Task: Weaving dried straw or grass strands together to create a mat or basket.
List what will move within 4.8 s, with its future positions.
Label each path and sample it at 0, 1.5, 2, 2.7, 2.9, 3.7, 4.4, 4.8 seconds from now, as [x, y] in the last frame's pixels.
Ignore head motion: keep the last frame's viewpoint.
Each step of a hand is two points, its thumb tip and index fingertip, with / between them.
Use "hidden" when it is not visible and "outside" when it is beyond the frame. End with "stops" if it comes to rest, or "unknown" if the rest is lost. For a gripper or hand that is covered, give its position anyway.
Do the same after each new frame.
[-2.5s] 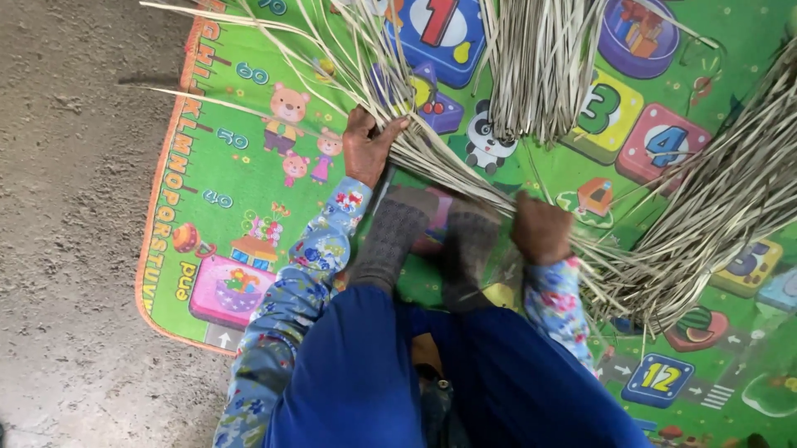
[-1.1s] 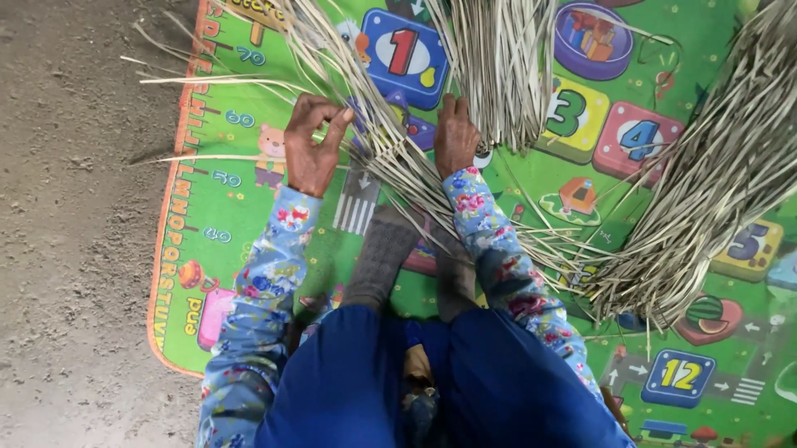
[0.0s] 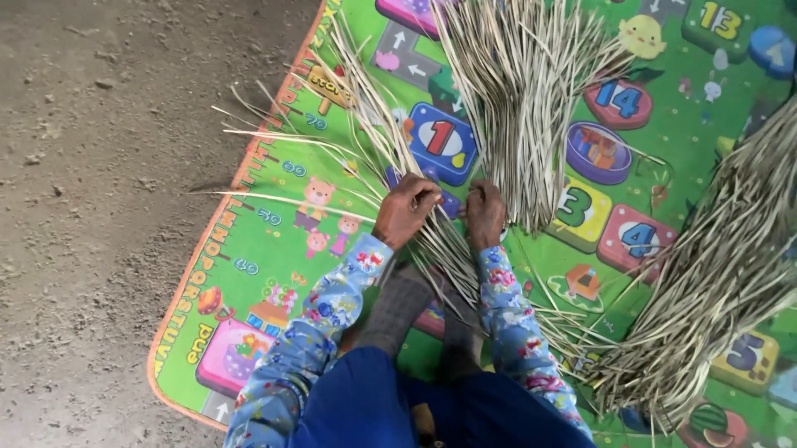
partly woven straw piece: [417, 212] [417, 212] [417, 212] [417, 212] [417, 212] [417, 212] [417, 212] [422, 233]
single dried straw strand: hidden [472, 196] [475, 179] [464, 165] [457, 179] [401, 226] [418, 226] [418, 225]
left hand: [436, 192]/[436, 191] [474, 193]/[471, 194] [471, 184]/[464, 188] [447, 184]/[457, 178] [441, 187]/[449, 180] [361, 228]/[350, 233] [415, 230]/[417, 226] [416, 230]/[415, 221]
right hand: [468, 195]/[464, 185] [474, 212]/[465, 213] [462, 222]/[462, 221] [457, 230]/[454, 207] [451, 229]/[447, 207] [452, 229]/[451, 226] [437, 225]/[439, 219] [432, 224]/[434, 220]

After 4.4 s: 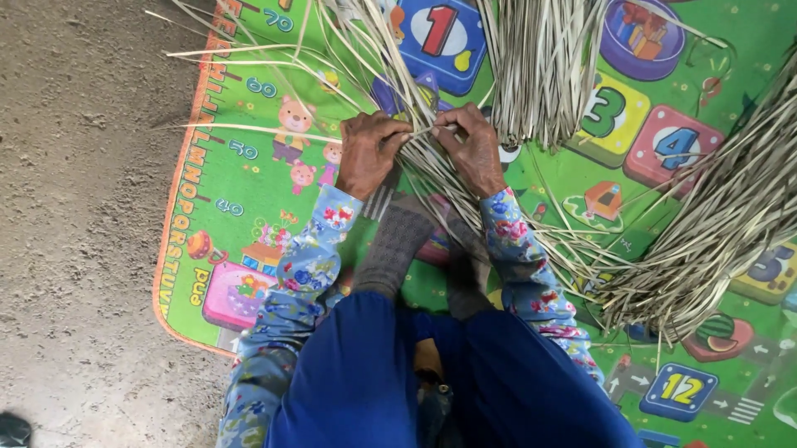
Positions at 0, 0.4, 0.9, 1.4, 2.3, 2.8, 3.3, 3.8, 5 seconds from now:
partly woven straw piece: [417, 139] [416, 140] [408, 141] [403, 140] [399, 145] [398, 146] [391, 150] stops
single dried straw strand: [411, 131] [412, 130] [405, 127] [402, 126] [401, 130] [401, 129] [393, 135] hidden hidden
left hand: [408, 137]/[410, 131] [410, 137]/[408, 125] [393, 132]/[388, 128] [386, 129]/[382, 128] [382, 138]/[379, 138] [380, 137]/[376, 139] [386, 142]/[385, 140] [391, 149]/[389, 140] [395, 146]/[394, 144]
right hand: [434, 129]/[437, 121] [428, 128]/[430, 123] [422, 124]/[423, 119] [413, 128]/[435, 99] [438, 135]/[443, 118] [431, 138]/[419, 122] [402, 133]/[389, 122] [392, 133]/[386, 126] [406, 153]/[401, 155]

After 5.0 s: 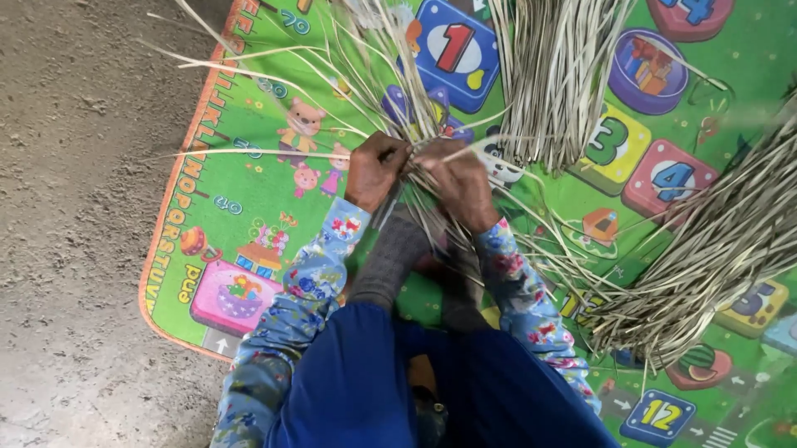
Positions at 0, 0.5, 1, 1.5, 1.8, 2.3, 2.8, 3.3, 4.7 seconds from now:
left hand: [408, 152]/[407, 150] [409, 149]/[410, 149] [412, 152]/[404, 149] [412, 153]/[408, 156] [418, 153]/[407, 156] [420, 149]/[411, 149] [422, 148]/[412, 152] [419, 154]/[416, 154] [425, 142]/[409, 153]
right hand: [423, 161]/[417, 162] [420, 166]/[436, 169] [405, 135]/[408, 132] [411, 137]/[413, 140] [404, 132]/[413, 128] [449, 150]/[439, 156] [426, 160]/[447, 160] [419, 133]/[418, 136] [440, 160]/[439, 162]

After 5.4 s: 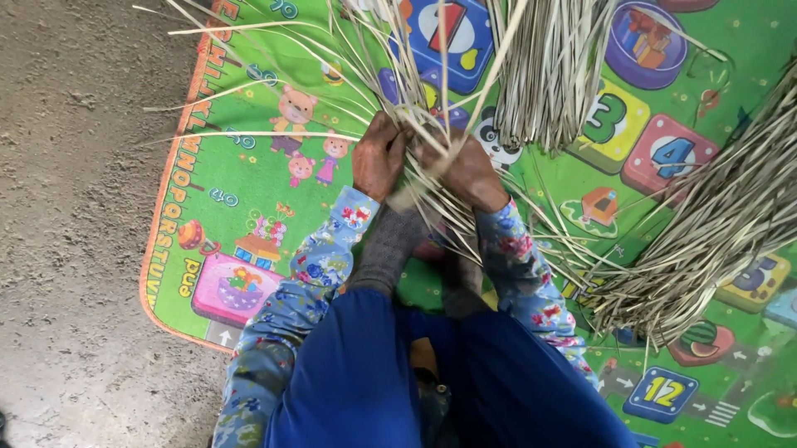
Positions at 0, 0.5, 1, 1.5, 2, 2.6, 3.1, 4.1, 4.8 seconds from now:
left hand: [415, 131]/[404, 142] [413, 138]/[407, 137] [420, 140]/[406, 147] [413, 133]/[400, 137] [424, 131]/[410, 141] [418, 124]/[406, 131] [418, 127]/[400, 126] [417, 134]/[399, 129] [421, 130]/[405, 124]
right hand: [417, 156]/[422, 153] [433, 124]/[435, 112] [414, 113]/[437, 116] [440, 145]/[431, 153] [446, 143]/[450, 134] [419, 156]/[432, 152] [409, 133]/[413, 121] [405, 123]/[408, 120] [409, 137]/[423, 149]

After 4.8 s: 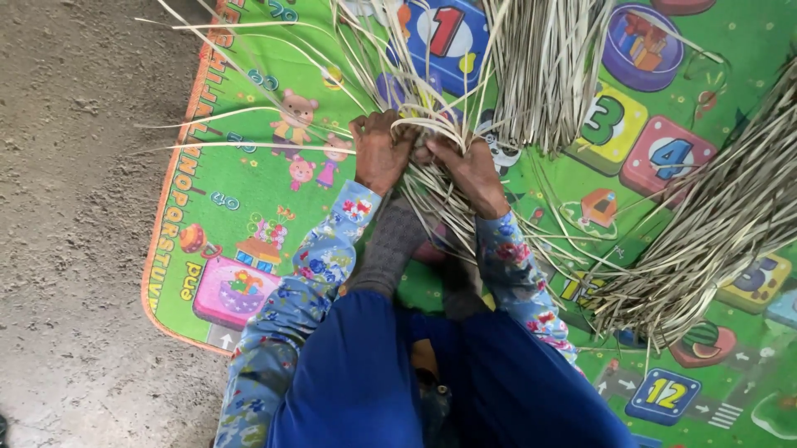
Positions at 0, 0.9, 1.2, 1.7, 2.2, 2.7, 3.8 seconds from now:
left hand: [420, 130]/[403, 123] [420, 132]/[408, 123] [408, 133]/[408, 116] [412, 132]/[407, 124] [426, 120]/[410, 135] [431, 124]/[415, 123] [358, 5]/outside
right hand: [408, 136]/[422, 148] [404, 139]/[411, 149] [437, 123]/[447, 104] [414, 171]/[426, 136] [521, 224]/[579, 145] [415, 174]/[422, 132] [432, 168]/[435, 121]

